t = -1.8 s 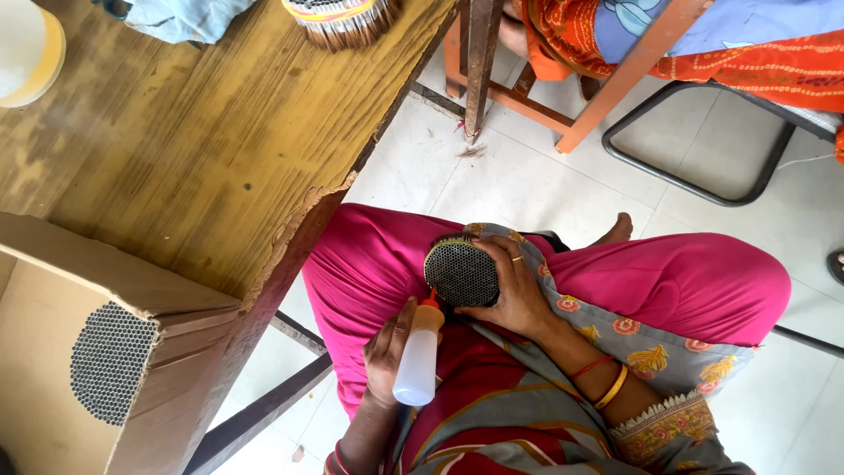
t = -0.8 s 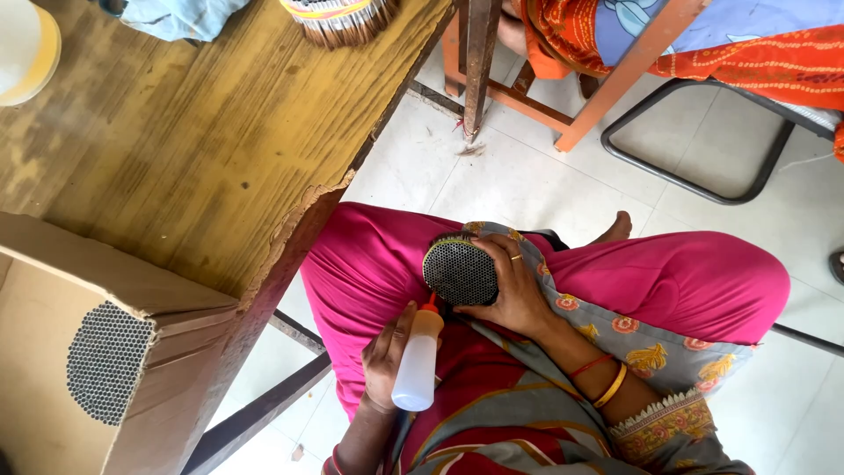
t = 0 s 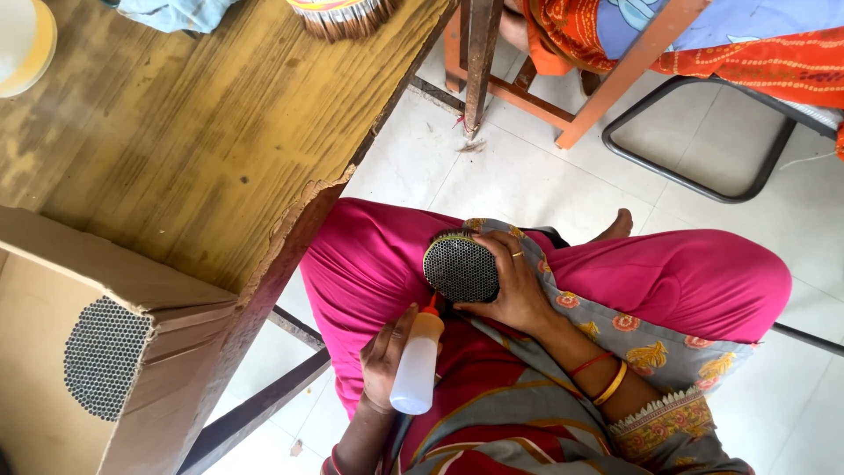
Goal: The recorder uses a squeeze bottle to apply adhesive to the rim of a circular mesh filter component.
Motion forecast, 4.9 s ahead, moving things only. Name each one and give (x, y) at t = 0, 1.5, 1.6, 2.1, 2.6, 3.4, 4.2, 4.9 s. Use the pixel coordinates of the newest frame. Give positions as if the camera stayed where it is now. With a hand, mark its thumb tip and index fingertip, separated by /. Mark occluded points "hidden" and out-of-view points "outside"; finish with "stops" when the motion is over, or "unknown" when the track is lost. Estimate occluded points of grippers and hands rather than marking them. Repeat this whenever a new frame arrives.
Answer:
white squeeze bottle with red nozzle: (417, 364) (410, 333) (411, 333) (411, 333) (411, 336) (410, 344) (412, 344) (410, 351)
left hand: (440, 339)/(414, 312) (429, 305)/(401, 283) (429, 304)/(402, 283) (430, 305)/(403, 284) (430, 310)/(408, 287) (432, 317)/(408, 295) (430, 318)/(403, 293) (432, 326)/(408, 302)

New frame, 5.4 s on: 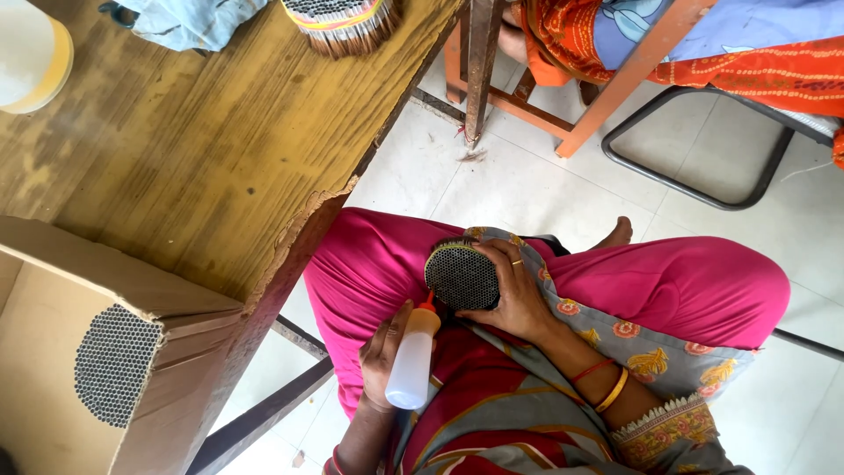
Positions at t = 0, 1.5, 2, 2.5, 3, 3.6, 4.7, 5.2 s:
white squeeze bottle with red nozzle: (413, 359) (413, 365) (412, 366) (416, 368) (409, 367) (412, 338) stops
left hand: (432, 333)/(409, 312) (435, 340)/(410, 318) (433, 340)/(412, 323) (431, 343)/(413, 323) (431, 341)/(411, 316) (431, 313)/(401, 284) (429, 314)/(400, 287) (430, 316)/(402, 291)

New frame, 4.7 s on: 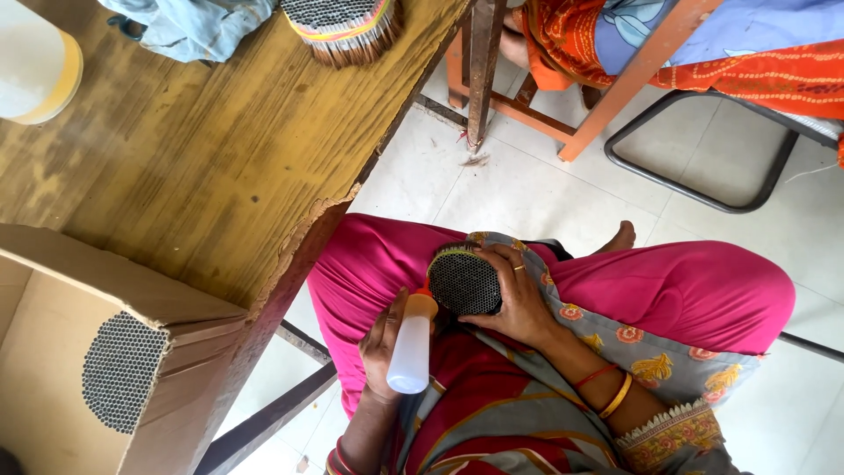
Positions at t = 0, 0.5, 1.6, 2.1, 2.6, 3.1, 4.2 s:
white squeeze bottle with red nozzle: (413, 344) (414, 346) (414, 353) (414, 355) (416, 359) (414, 361) (417, 372)
left hand: (430, 319)/(401, 292) (431, 321)/(404, 296) (433, 329)/(410, 306) (433, 333)/(406, 307) (434, 335)/(409, 311) (433, 336)/(409, 315) (435, 346)/(412, 323)

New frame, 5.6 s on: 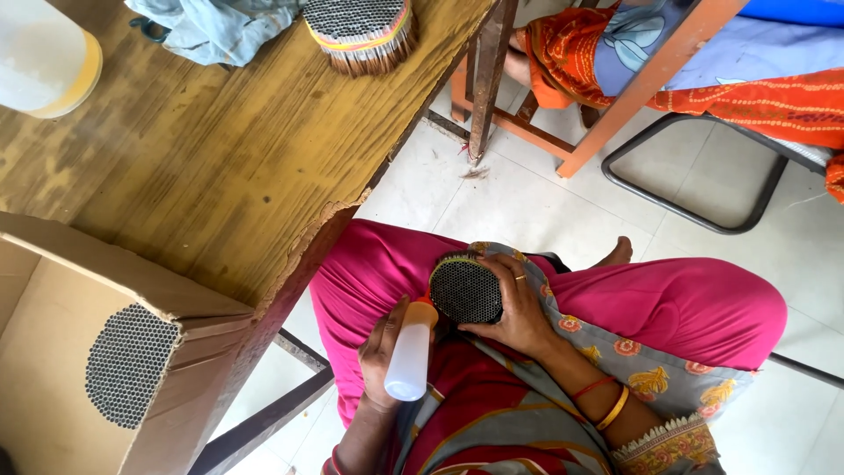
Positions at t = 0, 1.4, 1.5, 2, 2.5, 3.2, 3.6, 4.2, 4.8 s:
white squeeze bottle with red nozzle: (411, 351) (413, 360) (414, 361) (417, 362) (415, 364) (417, 365) (417, 368) (416, 371) (414, 355)
left hand: (430, 327)/(404, 298) (432, 336)/(407, 313) (430, 336)/(409, 314) (431, 339)/(411, 318) (432, 343)/(413, 322) (428, 343)/(417, 325) (433, 346)/(420, 334) (432, 349)/(413, 328) (429, 330)/(414, 316)

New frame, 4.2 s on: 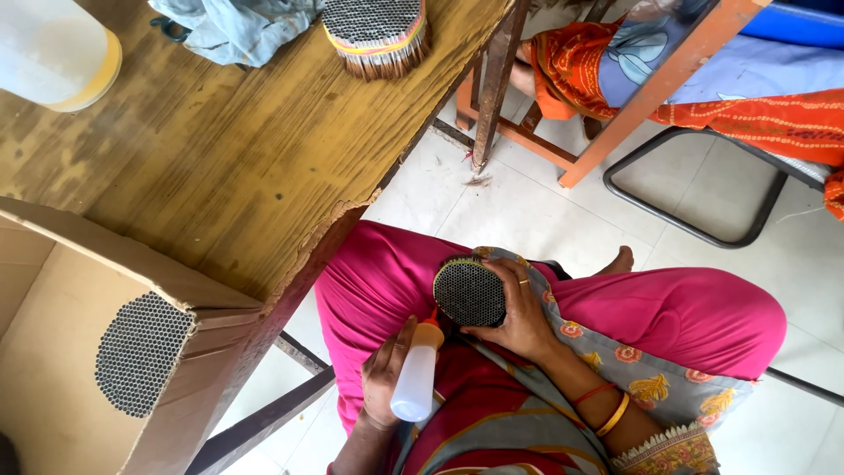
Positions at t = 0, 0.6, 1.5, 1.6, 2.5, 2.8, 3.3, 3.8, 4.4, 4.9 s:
white squeeze bottle with red nozzle: (417, 372) (415, 356) (415, 360) (415, 362) (413, 365) (416, 365) (414, 366) (430, 358) (447, 346) (448, 345)
left hand: (434, 351)/(415, 329) (431, 332)/(417, 318) (432, 337)/(414, 316) (433, 338)/(414, 316) (432, 340)/(413, 324) (429, 340)/(419, 329) (431, 343)/(415, 327) (450, 332)/(440, 317) (465, 326)/(444, 295) (468, 326)/(448, 296)

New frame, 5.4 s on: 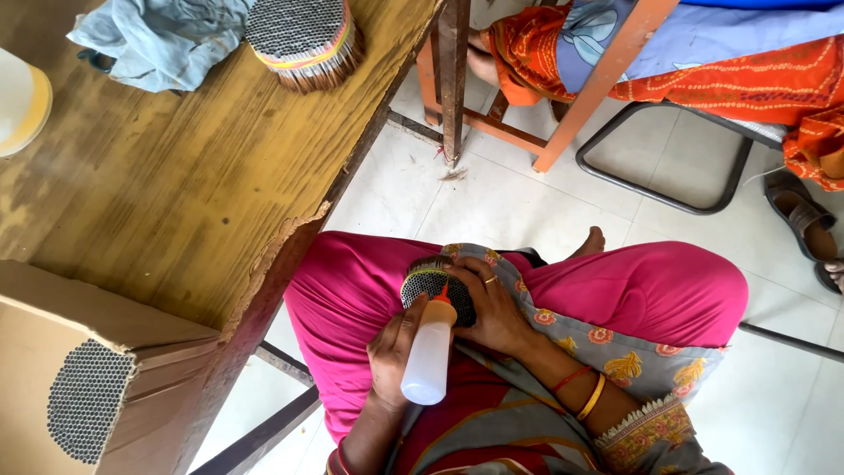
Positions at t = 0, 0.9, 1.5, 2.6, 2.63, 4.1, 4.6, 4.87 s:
white squeeze bottle with red nozzle: (430, 352) (443, 373) (468, 372) (427, 359) (428, 359) (430, 352) (402, 363) (413, 366)
round bristle bundle with black mesh-like top: (439, 292) (457, 267) (459, 270) (455, 270) (455, 270) (451, 274) (462, 269) (464, 269)
left hand: (447, 329)/(420, 298) (468, 350)/(458, 334) (476, 347)/(466, 312) (448, 327)/(427, 309) (449, 327)/(427, 307) (444, 325)/(418, 294) (423, 329)/(406, 314) (436, 335)/(411, 309)
right hand: (446, 335)/(448, 268) (448, 307)/(485, 241) (447, 309)/(482, 245) (446, 311)/(482, 245) (446, 312)/(481, 245) (448, 313)/(474, 251) (449, 310)/(487, 244) (450, 309)/(490, 242)

